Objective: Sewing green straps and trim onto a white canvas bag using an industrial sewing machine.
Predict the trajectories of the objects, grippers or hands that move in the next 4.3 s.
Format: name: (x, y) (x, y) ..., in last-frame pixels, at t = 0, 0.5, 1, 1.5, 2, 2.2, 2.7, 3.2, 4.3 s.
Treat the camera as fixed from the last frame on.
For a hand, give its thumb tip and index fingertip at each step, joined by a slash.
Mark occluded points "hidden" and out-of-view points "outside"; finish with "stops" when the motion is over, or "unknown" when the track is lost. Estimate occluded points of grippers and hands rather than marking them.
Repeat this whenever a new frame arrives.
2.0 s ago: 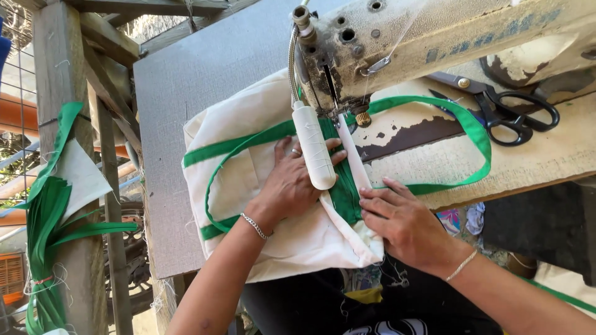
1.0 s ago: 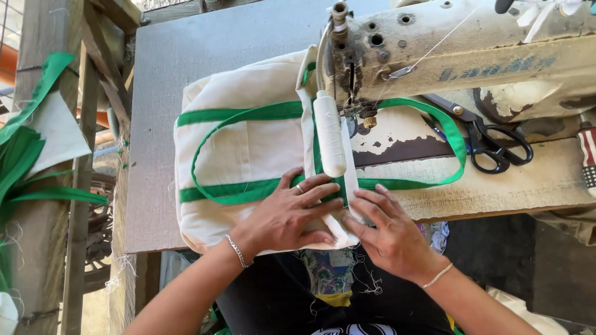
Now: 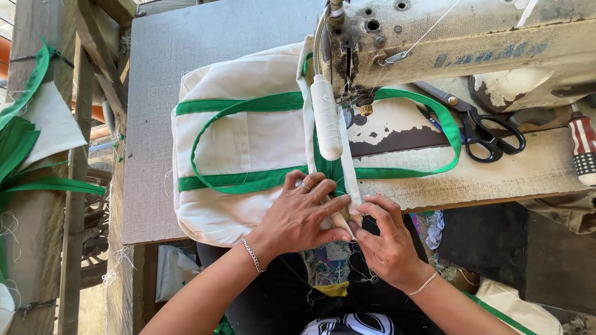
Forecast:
left hand: (351, 236)/(347, 200) (348, 213)/(348, 202) (349, 195)/(346, 190) (351, 248)/(335, 223) (331, 236)/(339, 212) (318, 235)/(342, 215) (342, 259)/(341, 215) (339, 232)/(345, 192) (335, 244)/(336, 203)
right hand: (351, 230)/(353, 230) (357, 229)/(347, 221) (347, 233)/(344, 231) (356, 241)/(345, 216) (343, 218)/(339, 233) (341, 236)/(337, 241) (343, 247)/(338, 235) (344, 251)/(342, 243) (354, 248)/(344, 239)

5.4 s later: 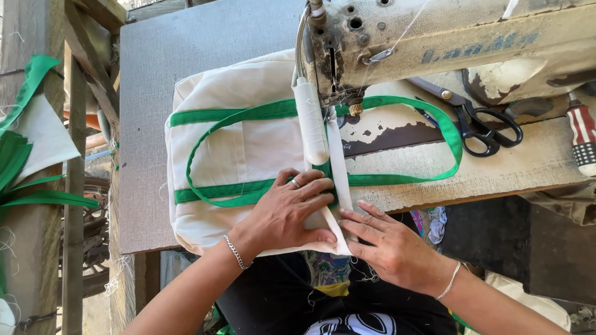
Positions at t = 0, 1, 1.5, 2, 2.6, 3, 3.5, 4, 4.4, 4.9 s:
left hand: (338, 241)/(331, 201) (333, 241)/(336, 195) (331, 243)/(323, 207) (318, 194)/(321, 190) (341, 209)/(335, 204) (338, 216)/(340, 196) (332, 217)/(339, 196) (331, 179)/(321, 163) (321, 181)/(328, 171) (328, 204)/(340, 183)
right hand: (354, 247)/(337, 238) (355, 248)/(339, 236) (353, 249)/(343, 235) (347, 248)/(336, 240) (352, 248)/(337, 236) (353, 247)/(335, 232) (359, 224)/(342, 216) (332, 220)/(334, 208) (342, 226)/(333, 196) (346, 228)/(339, 210)

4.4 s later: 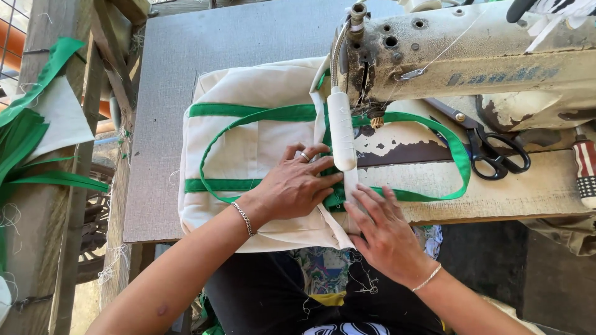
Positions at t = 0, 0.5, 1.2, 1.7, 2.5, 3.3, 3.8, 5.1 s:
left hand: (334, 189)/(341, 179) (339, 212)/(352, 193) (334, 222)/(344, 210) (344, 184)/(344, 171) (326, 64)/(330, 77) (351, 189)/(349, 174) (347, 191)/(346, 168) (338, 191)/(347, 166)
right hand: (348, 235)/(345, 205) (354, 237)/(349, 219) (352, 239)/(347, 222) (340, 217)/(341, 186) (348, 210)/(343, 179) (348, 221)/(342, 200) (348, 220)/(338, 192) (349, 214)/(343, 182)

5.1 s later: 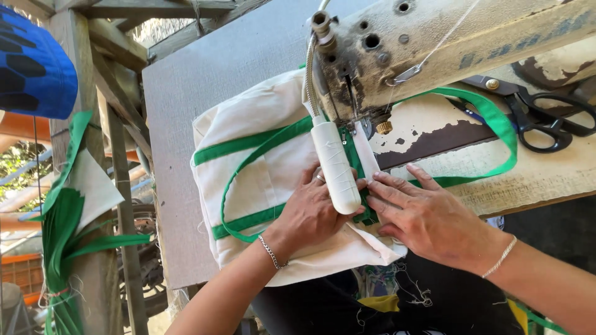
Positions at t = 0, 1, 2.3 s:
white canvas bag with green straps: (284, 179) (274, 168) (282, 166)
left hand: (361, 207)/(365, 177) (357, 186)/(348, 173) (390, 301)/(406, 286)
right hand: (380, 229)/(365, 196) (370, 204)/(355, 175) (369, 203)/(359, 176)

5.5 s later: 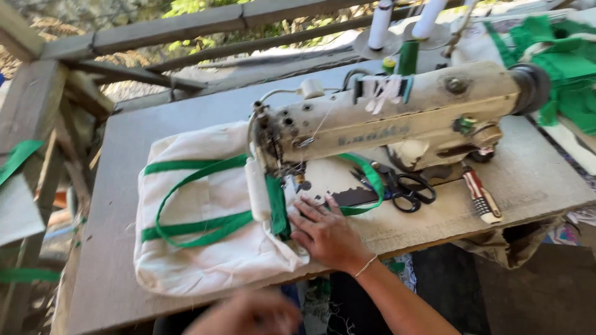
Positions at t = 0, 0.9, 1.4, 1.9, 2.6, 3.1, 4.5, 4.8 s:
white canvas bag with green straps: (216, 207) (156, 215) (158, 246) (164, 240) (159, 238) (163, 241) (181, 246) (199, 245)
left hand: (283, 296)/(279, 308) (235, 234)/(225, 198) (234, 241)/(227, 219) (230, 216)/(235, 214) (207, 220)/(215, 219) (232, 199)/(229, 208) (262, 219)/(257, 194) (274, 210)/(270, 187)
right hand: (292, 236)/(288, 213) (305, 226)/(306, 210) (302, 229)/(307, 212) (294, 229)/(292, 215) (233, 215)/(233, 214) (235, 216)/(230, 212) (316, 216)/(319, 203) (306, 204)/(306, 185)

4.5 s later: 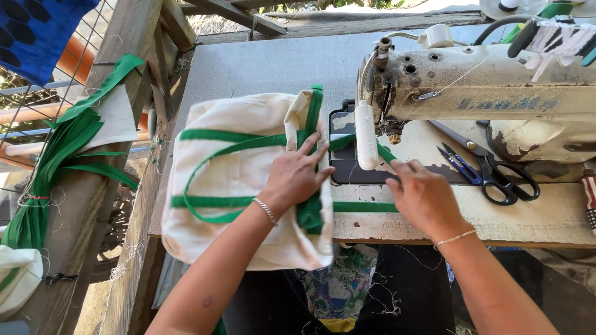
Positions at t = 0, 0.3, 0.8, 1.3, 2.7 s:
white canvas bag with green straps: (250, 179) (267, 182) (268, 181) (270, 184) (267, 192)
blue thread snips: (459, 164) (459, 164) (459, 164) (459, 164) (380, 180)
left hand: (331, 172)/(329, 147) (345, 166)/(344, 142) (347, 172)/(338, 133) (334, 128)/(342, 119) (339, 130)/(340, 130)
right hand: (388, 181)/(392, 169) (382, 166)/(384, 148) (364, 168)/(394, 146) (339, 193)/(342, 175) (394, 184)/(390, 180)

